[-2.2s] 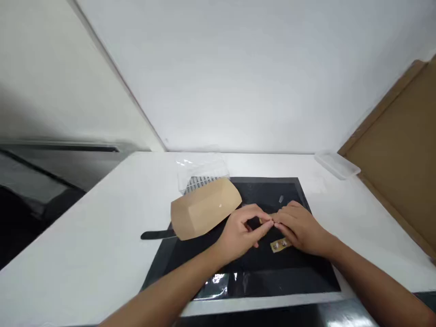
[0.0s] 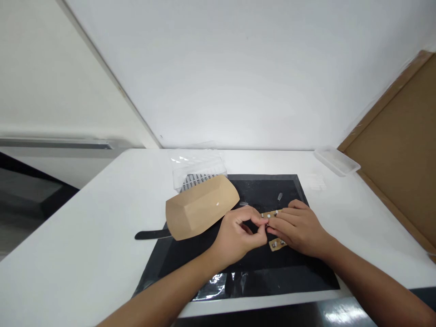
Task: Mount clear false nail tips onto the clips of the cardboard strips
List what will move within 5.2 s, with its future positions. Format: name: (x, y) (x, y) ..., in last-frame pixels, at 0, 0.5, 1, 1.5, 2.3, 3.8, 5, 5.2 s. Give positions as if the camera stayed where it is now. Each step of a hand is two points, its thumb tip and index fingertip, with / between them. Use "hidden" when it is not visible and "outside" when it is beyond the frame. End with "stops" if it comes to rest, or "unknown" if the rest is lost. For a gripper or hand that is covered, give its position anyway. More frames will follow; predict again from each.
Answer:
small metal nail clip: (267, 223) (268, 224) (267, 224) (267, 224) (271, 221) (274, 211) (269, 214) (269, 215)
tiny translucent adhesive backing: hidden hidden hidden hidden (267, 220) (209, 196) stops
left hand: (264, 228)/(266, 228) (268, 231)/(269, 225) (269, 227)/(270, 223) (269, 227)/(269, 224) (270, 224)/(273, 219) (247, 204)/(247, 205) (262, 221)/(262, 210) (262, 221)/(261, 211)
right hand: (269, 227)/(272, 228) (271, 226)/(271, 230) (271, 226)/(270, 229) (271, 225)/(266, 224) (273, 221)/(267, 221) (275, 210)/(272, 209) (267, 215)/(270, 215) (268, 216)/(269, 215)

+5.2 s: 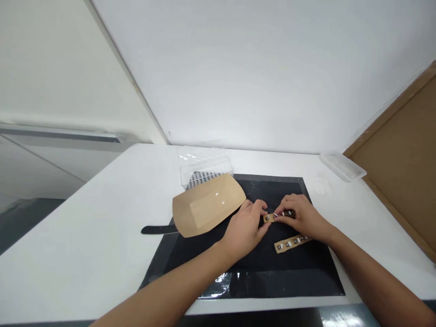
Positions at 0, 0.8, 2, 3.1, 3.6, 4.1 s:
small metal nail clip: (267, 218) (267, 218) (283, 228) (283, 227) (280, 223) (280, 223)
left hand: (267, 222)/(267, 211) (266, 223)/(266, 216) (280, 232)/(289, 227) (276, 227)/(278, 228) (277, 225)/(280, 224) (275, 224)/(282, 222)
right hand: (274, 217)/(275, 216) (278, 216)/(282, 216) (281, 229)/(280, 230) (280, 233)/(280, 230) (282, 225)/(278, 226) (285, 221)/(291, 242)

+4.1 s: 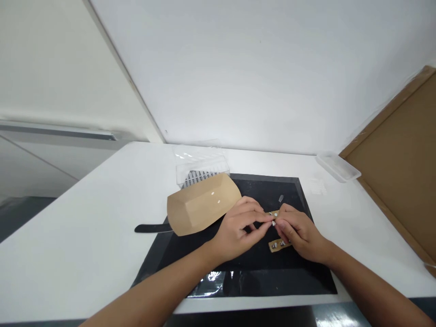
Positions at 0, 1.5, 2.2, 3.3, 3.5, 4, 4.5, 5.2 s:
left hand: (269, 223)/(275, 221) (268, 229)/(276, 227) (269, 228)/(273, 225) (272, 227)/(275, 224) (272, 229)/(273, 227) stops
right hand: (279, 220)/(285, 241) (282, 228)/(282, 242) (275, 229)/(277, 237) (279, 225)/(281, 239) (277, 231)/(280, 239) (274, 230)/(274, 234) (272, 232)/(275, 240) (275, 228)/(280, 243)

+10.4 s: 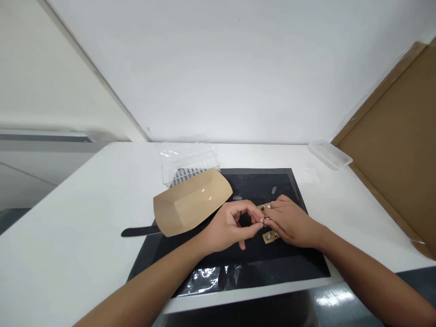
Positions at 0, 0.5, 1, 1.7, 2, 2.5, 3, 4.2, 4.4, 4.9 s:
left hand: (265, 228)/(262, 221) (264, 231)/(266, 226) (263, 228)/(265, 224) (264, 225)/(267, 225) (262, 223)/(269, 221) (260, 224)/(266, 220) (261, 224)/(265, 221) (259, 217)/(263, 212) (258, 217)/(264, 214) (258, 220)/(263, 218)
right hand: (264, 221)/(263, 225) (266, 227)/(266, 233) (266, 226)/(267, 233) (266, 225)/(265, 231) (266, 225)/(264, 229) (266, 228)/(269, 234) (268, 224)/(271, 228) (267, 216)/(269, 225) stops

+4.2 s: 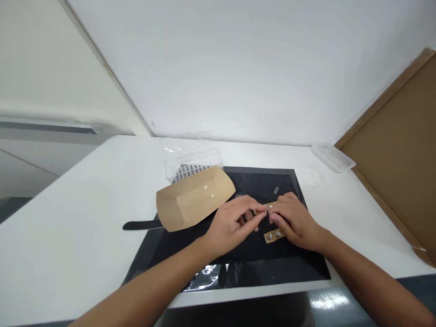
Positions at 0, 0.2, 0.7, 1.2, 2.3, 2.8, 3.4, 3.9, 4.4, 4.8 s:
small metal nail clip: (268, 212) (268, 214) (266, 217) (266, 219) (264, 223) (265, 224) (264, 224) (265, 221) stops
left hand: (262, 216)/(266, 211) (262, 216)/(267, 214) (262, 219)/(267, 217) (260, 218)/(263, 223) (255, 224)/(253, 230) (254, 222)/(252, 228) (256, 230)/(252, 232) (266, 229)/(259, 229) (268, 225)/(262, 228) (269, 222)/(265, 228)
right hand: (271, 216)/(272, 224) (268, 220)/(269, 225) (266, 221)/(270, 224) (265, 222)/(272, 227) (263, 225)/(269, 229) (263, 225)/(271, 230) (264, 225)/(266, 228) (267, 222)/(267, 224) stops

